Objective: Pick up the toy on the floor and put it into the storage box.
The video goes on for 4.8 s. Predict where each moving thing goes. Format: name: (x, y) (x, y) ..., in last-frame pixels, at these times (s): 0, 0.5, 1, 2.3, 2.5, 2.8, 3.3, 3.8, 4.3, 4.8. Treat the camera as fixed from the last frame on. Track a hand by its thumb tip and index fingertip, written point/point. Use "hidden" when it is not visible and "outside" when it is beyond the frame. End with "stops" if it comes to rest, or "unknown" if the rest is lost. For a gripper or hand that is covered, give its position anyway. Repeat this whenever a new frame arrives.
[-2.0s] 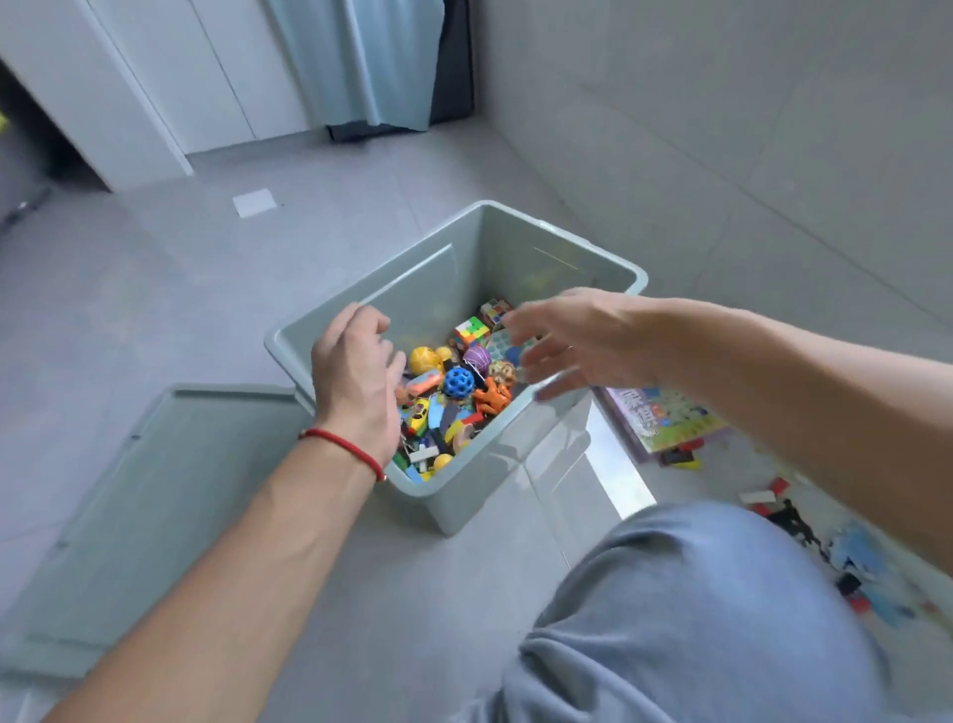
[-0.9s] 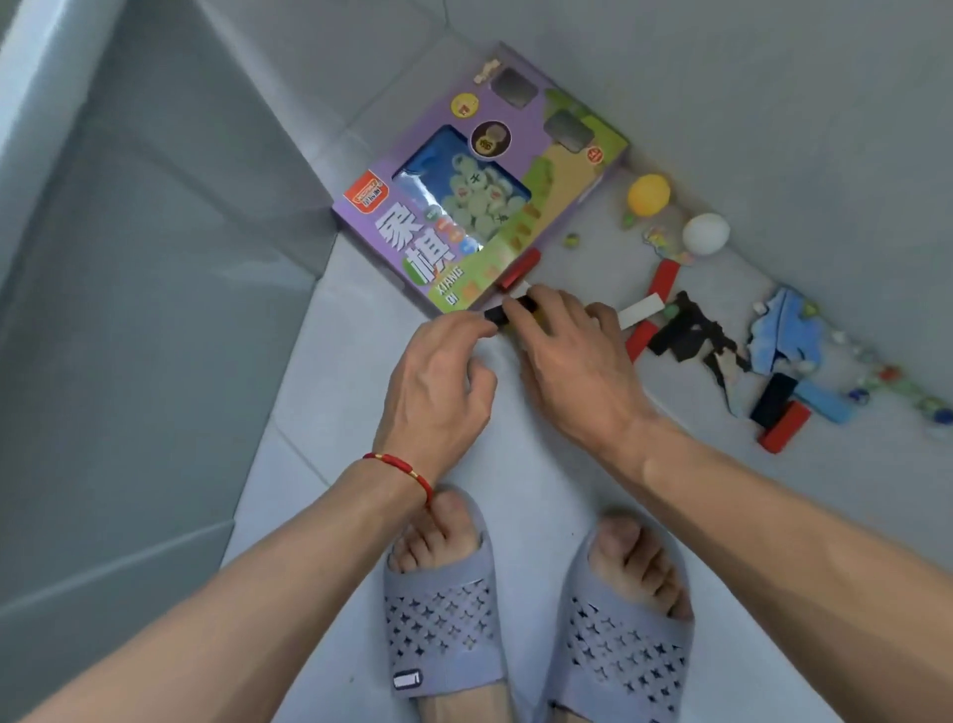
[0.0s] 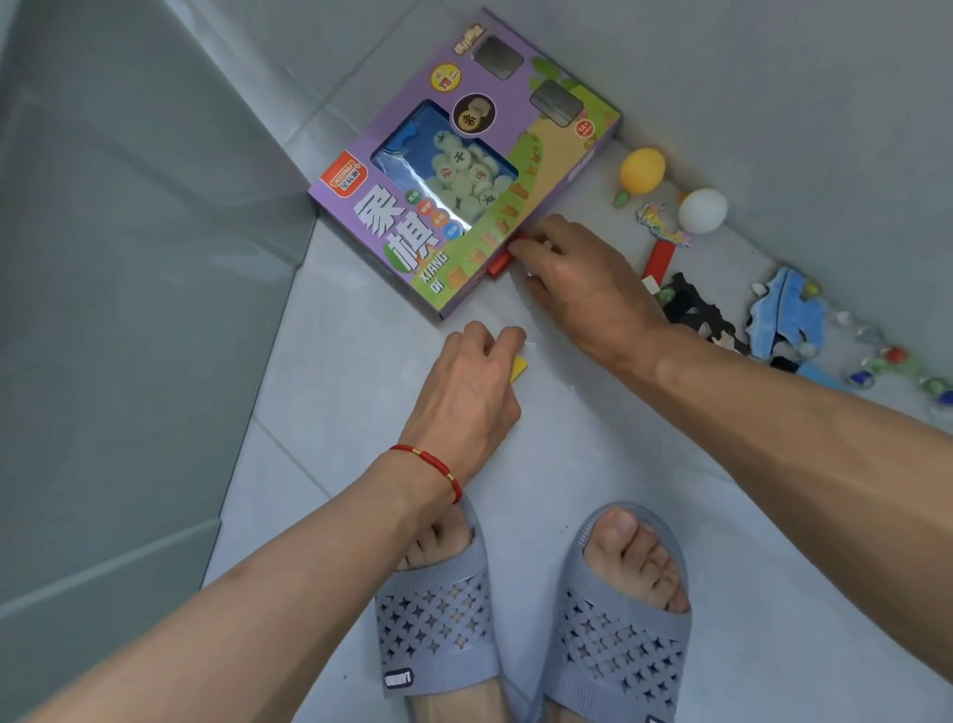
yellow and black domino blocks: (517, 367) (486, 399) outside hidden hidden hidden hidden hidden hidden hidden
red domino block: (502, 261) (525, 293) (129, 413) hidden hidden hidden hidden hidden hidden hidden
white domino block: (651, 285) (651, 285) hidden hidden hidden (516, 355) (535, 360) (556, 365) (578, 370) (128, 627)
red domino block: (627, 344) (627, 344) (627, 344) (627, 344) (627, 344) (627, 344) (627, 344) (616, 356) (605, 367) (49, 717)
blue cardboard cutout: (785, 315) (785, 315) (785, 315) (785, 315) (785, 315) (785, 315) (785, 315) (780, 295) (874, 324) (469, 488)
left hand: (491, 381)/(511, 339) (490, 377)/(510, 361) outside (509, 395)/(521, 366) (516, 371)/(525, 350) (490, 364)/(491, 347) (496, 403)/(511, 377) (564, 426)/(605, 401) (591, 368)/(585, 359) (75, 681)/(108, 577)
right hand: (546, 273)/(526, 253) (540, 302)/(535, 290) (19, 372)/(28, 377) (674, 337)/(635, 320) (665, 332)/(618, 317) (586, 357)/(553, 337) (758, 332)/(813, 312) (760, 307)/(814, 301) (919, 324)/(894, 306) (469, 484)/(430, 448)

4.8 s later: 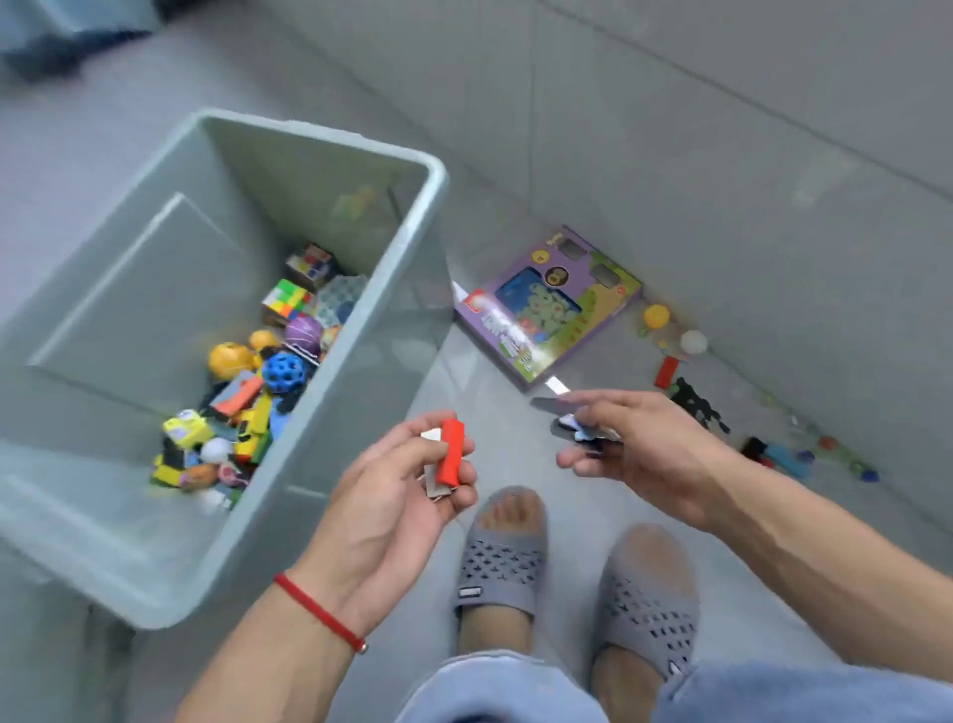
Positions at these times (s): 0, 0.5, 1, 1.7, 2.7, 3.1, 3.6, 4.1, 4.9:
yellow ball: (655, 316) (655, 316) (655, 316) (655, 318) (624, 364) (630, 365) (638, 365) (529, 434) hidden
white ball: (692, 341) (692, 341) (692, 341) (727, 373) (735, 390) hidden hidden hidden hidden
small multicolored cutout: (669, 347) (669, 347) (669, 347) (669, 347) (724, 376) (686, 381) hidden hidden hidden
red domino block: (666, 371) (666, 371) (666, 371) (666, 371) (666, 371) (662, 368) (646, 365) (529, 399) hidden
left hand: (449, 450)/(460, 418) (246, 389)/(204, 314) (614, 406)/(620, 381) (651, 320)/(659, 306) (638, 365)/(636, 361) (666, 384)/(672, 347) (647, 381)/(643, 372) (560, 409)/(552, 401) (390, 316)/(411, 309)
right hand: (579, 422)/(559, 411) (507, 367)/(510, 385) (744, 449)/(737, 434) (714, 362)/(722, 370) (715, 388)/(701, 379) (686, 392)/(678, 374) (672, 399)/(671, 389) (678, 410)/(676, 416) (536, 379)/(534, 384)

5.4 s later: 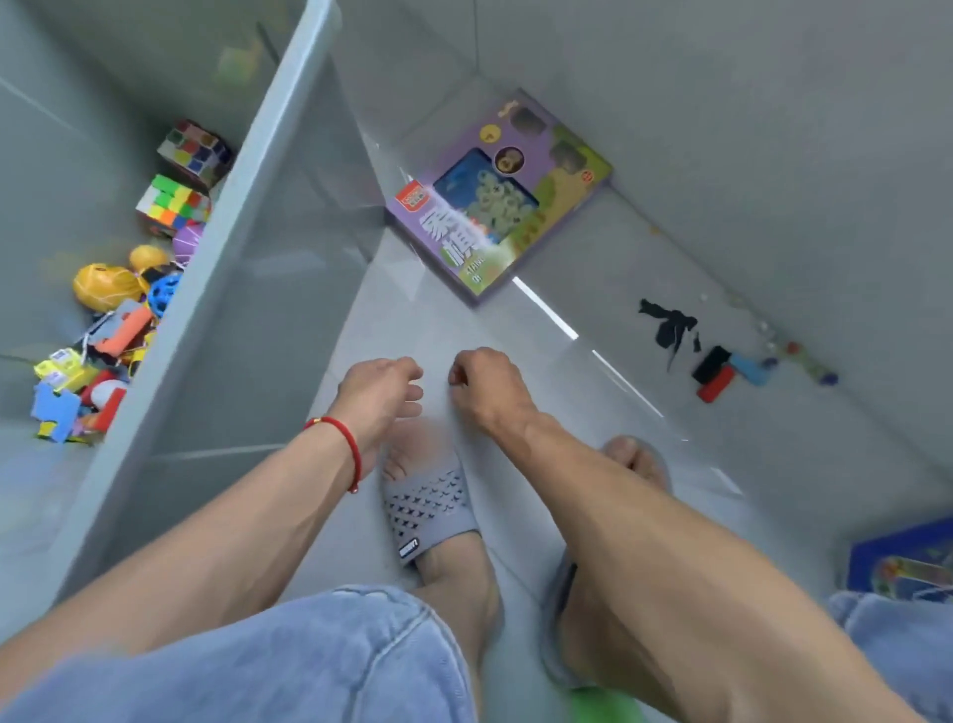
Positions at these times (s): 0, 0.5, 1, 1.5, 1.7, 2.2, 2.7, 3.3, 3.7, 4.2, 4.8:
black figure cutout: (670, 328) (668, 319) (666, 323) (454, 276) (84, 143) hidden hidden hidden hidden hidden hidden
green marble: (599, 305) (540, 334) (527, 363) (291, 359) outside hidden hidden hidden hidden hidden hidden
red domino block: (716, 383) (716, 383) (716, 383) (716, 383) (716, 383) (716, 383) (716, 383) (729, 411) (637, 368) (571, 407) (563, 412)
left hand: (416, 371)/(423, 374) (554, 295)/(575, 320) (539, 323)/(560, 349) (315, 300)/(357, 309) outside outside/(803, 97) (664, 413)/(654, 381) (674, 377)/(670, 383) (655, 363)/(656, 369) (585, 385)/(596, 386) (576, 388)/(590, 389)
right hand: (468, 387)/(460, 385) (673, 335)/(692, 320) (650, 349)/(678, 321) (451, 241)/(464, 258) (106, 103)/(150, 158) (776, 315)/(735, 321) (788, 426)/(794, 409) (717, 408)/(715, 437) (711, 362)/(715, 353) (742, 395)/(741, 373) (703, 366)/(715, 353)

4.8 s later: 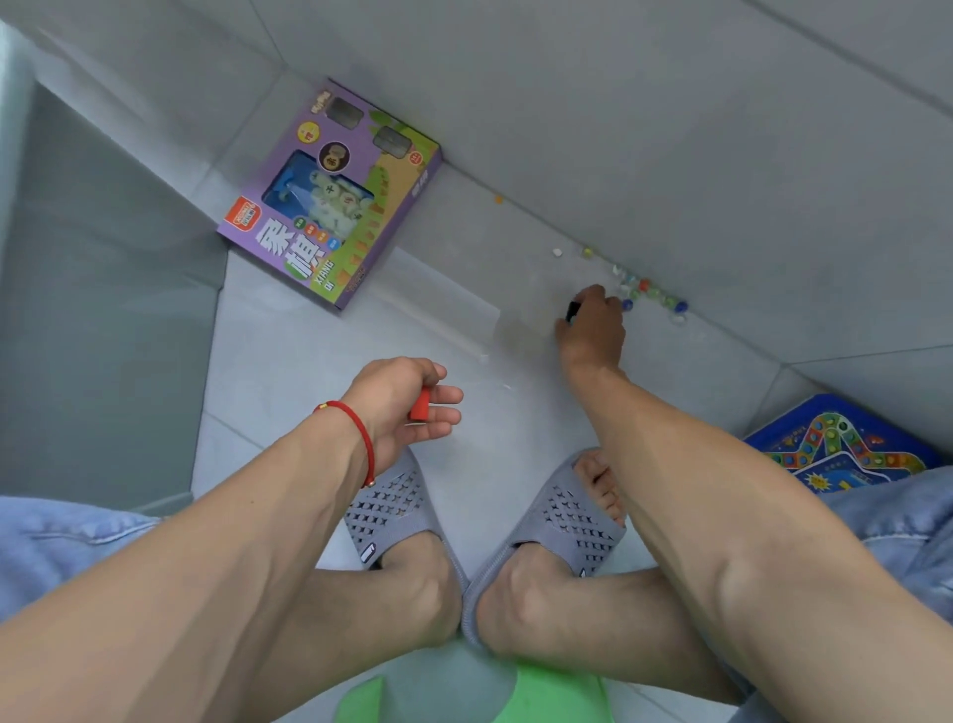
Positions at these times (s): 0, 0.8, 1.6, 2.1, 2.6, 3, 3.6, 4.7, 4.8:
black domino block: (573, 312) outside hidden hidden hidden hidden hidden hidden hidden
handful of colored marbles: (643, 289) (643, 289) (643, 289) (643, 289) (643, 289) (488, 382) (491, 396) (484, 414) (485, 407)
left hand: (428, 377)/(442, 375) outside (525, 343)/(519, 343) (533, 320)/(537, 329) (546, 334)/(555, 352) (500, 351)/(522, 367) (501, 366)/(525, 380) (496, 379)/(515, 393) (496, 373)/(519, 385)
right hand: (567, 321)/(577, 306) outside (732, 410)/(732, 420) (677, 321)/(687, 309) (598, 350)/(597, 343) (664, 309)/(663, 292) (671, 328)/(672, 328) (630, 323)/(633, 315) (608, 341)/(607, 336)

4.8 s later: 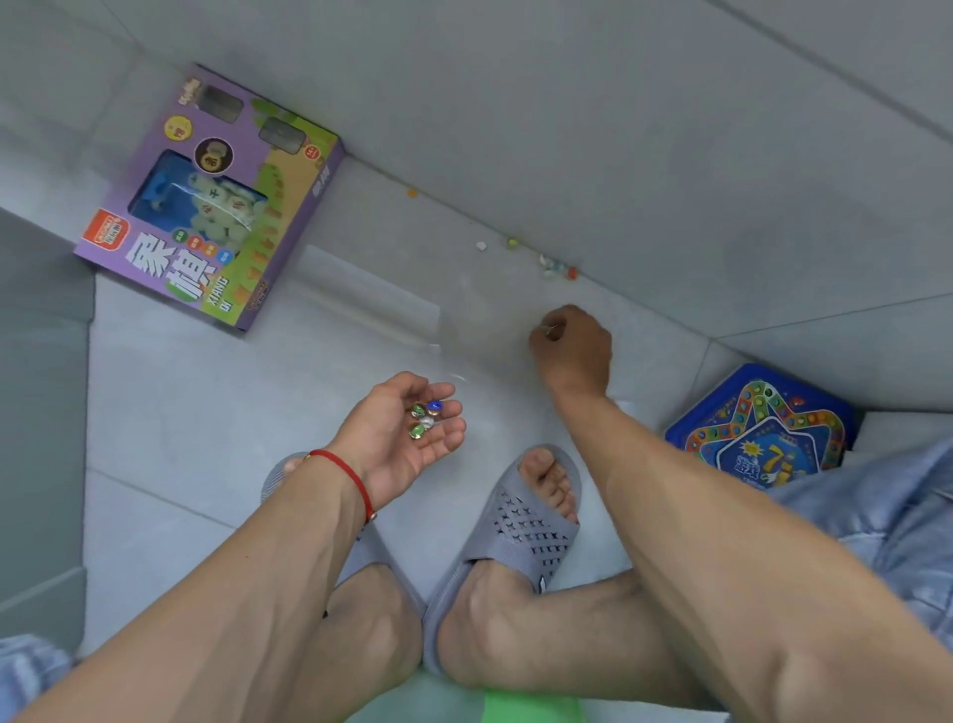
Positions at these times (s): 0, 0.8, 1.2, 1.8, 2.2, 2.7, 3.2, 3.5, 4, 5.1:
handful of colored marbles: (424, 417) (404, 415) (409, 423) (395, 413) (376, 422) (403, 417) (357, 391) (381, 379) (371, 398) (371, 399)
left hand: (427, 385)/(454, 395) (404, 394)/(429, 391) (409, 396)/(437, 397) (370, 389)/(415, 391) (348, 398)/(387, 396) (372, 384)/(410, 379) (319, 366)/(362, 353) (348, 351)/(381, 336) (342, 372)/(376, 357) (340, 369)/(376, 356)
right hand: (543, 334)/(543, 329) (572, 288)/(567, 271) (563, 270)/(570, 278) (534, 331)/(542, 325) (470, 255)/(460, 231) (416, 193)/(408, 190) (407, 254)/(404, 244) (376, 308)/(391, 321) (515, 288)/(528, 265) (529, 264)/(535, 270)

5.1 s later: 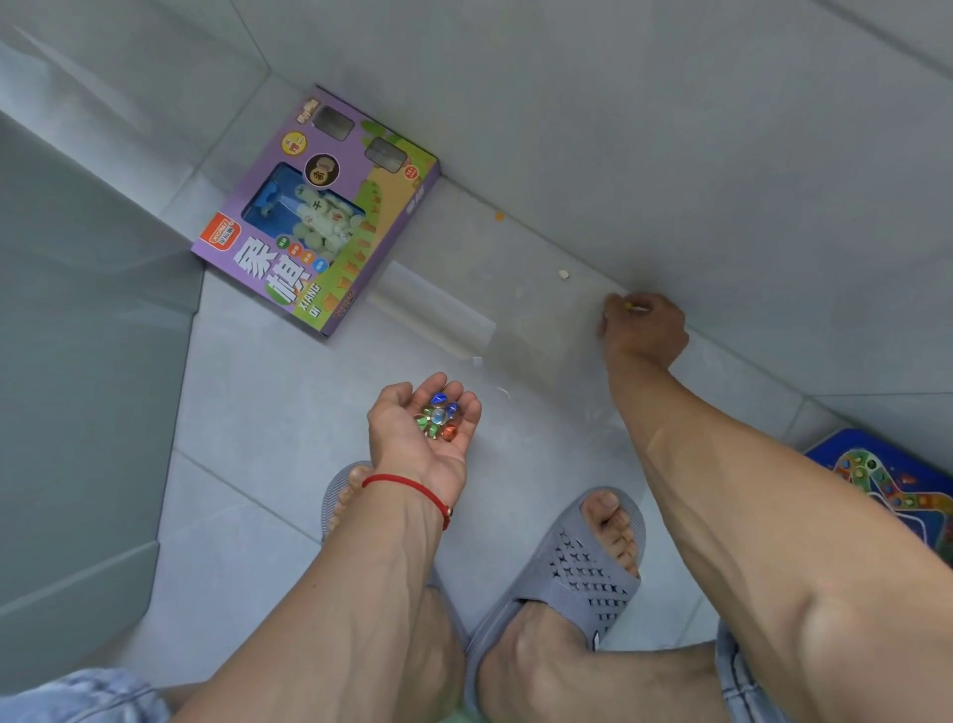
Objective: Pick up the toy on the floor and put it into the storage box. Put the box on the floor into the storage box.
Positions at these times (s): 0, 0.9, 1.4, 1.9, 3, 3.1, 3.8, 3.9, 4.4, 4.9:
purple Chinese chess box: (316, 210) (316, 210) (316, 210) (316, 210) (258, 258) (150, 272) hidden outside hidden hidden
handful of colored marbles: (438, 417) (385, 408) outside hidden hidden hidden hidden hidden hidden hidden
left hand: (417, 386)/(452, 377) (360, 374)/(389, 364) outside outside outside outside outside outside unknown
right hand: (611, 298)/(615, 304) (356, 407)/(335, 395) unknown

